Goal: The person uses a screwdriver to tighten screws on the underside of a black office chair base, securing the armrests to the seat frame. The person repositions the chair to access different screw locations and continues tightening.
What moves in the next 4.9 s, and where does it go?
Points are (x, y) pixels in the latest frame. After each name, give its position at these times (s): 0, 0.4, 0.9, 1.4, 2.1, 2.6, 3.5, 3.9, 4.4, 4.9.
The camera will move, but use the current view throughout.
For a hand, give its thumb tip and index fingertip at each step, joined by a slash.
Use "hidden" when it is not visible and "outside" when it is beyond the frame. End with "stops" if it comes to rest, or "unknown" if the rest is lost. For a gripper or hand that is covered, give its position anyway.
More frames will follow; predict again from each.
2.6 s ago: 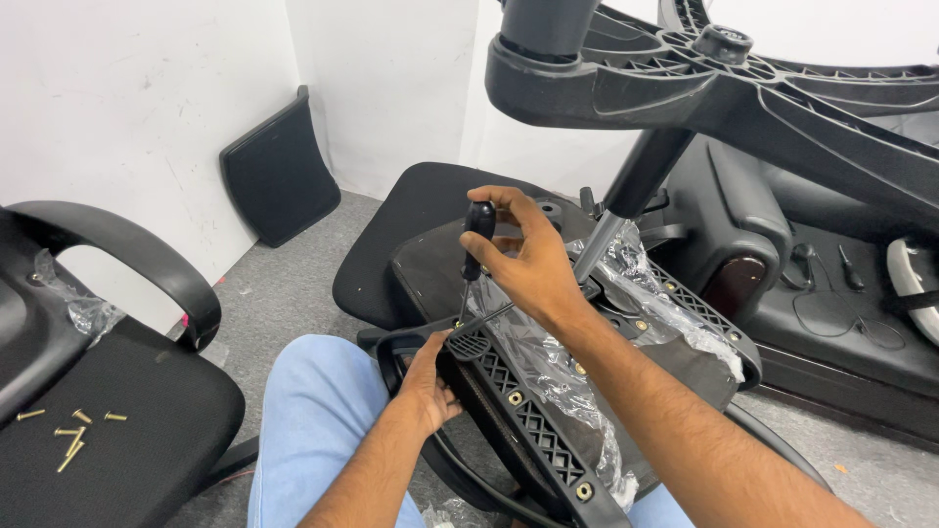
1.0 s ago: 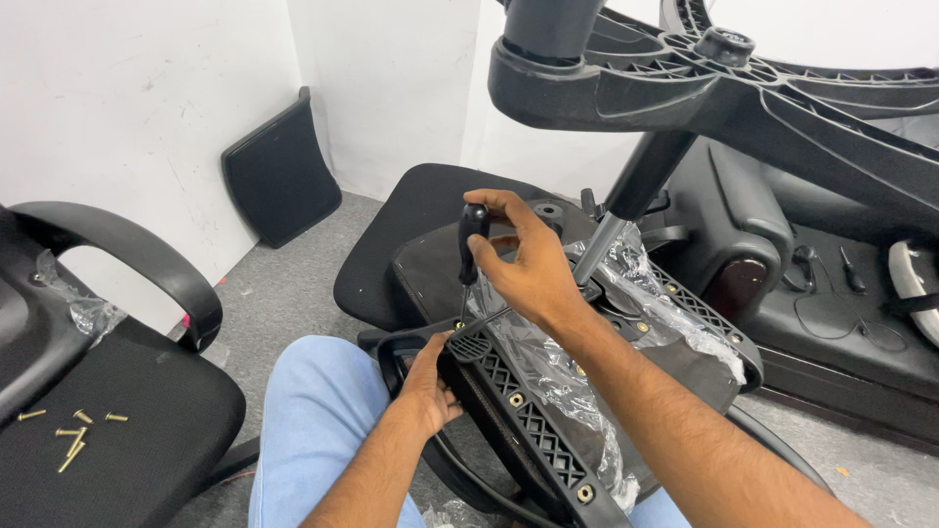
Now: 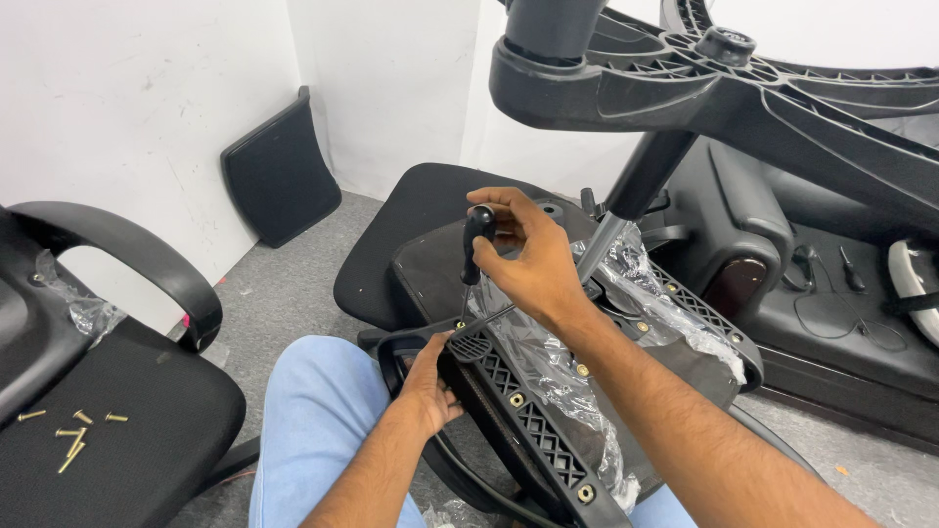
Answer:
black-handled screwdriver: (471, 264) (470, 267) (471, 266) (470, 266) (467, 266) (463, 267) (481, 254) (525, 286) (526, 295) (525, 298)
right hand: (478, 243)/(472, 201) (461, 251)/(465, 212) (463, 250)/(461, 211) (459, 249)/(464, 210) (459, 244)/(462, 210) (453, 251)/(453, 205) (447, 278)/(472, 265) (457, 328)/(471, 292) (456, 326)/(470, 305) (464, 321)/(472, 303)

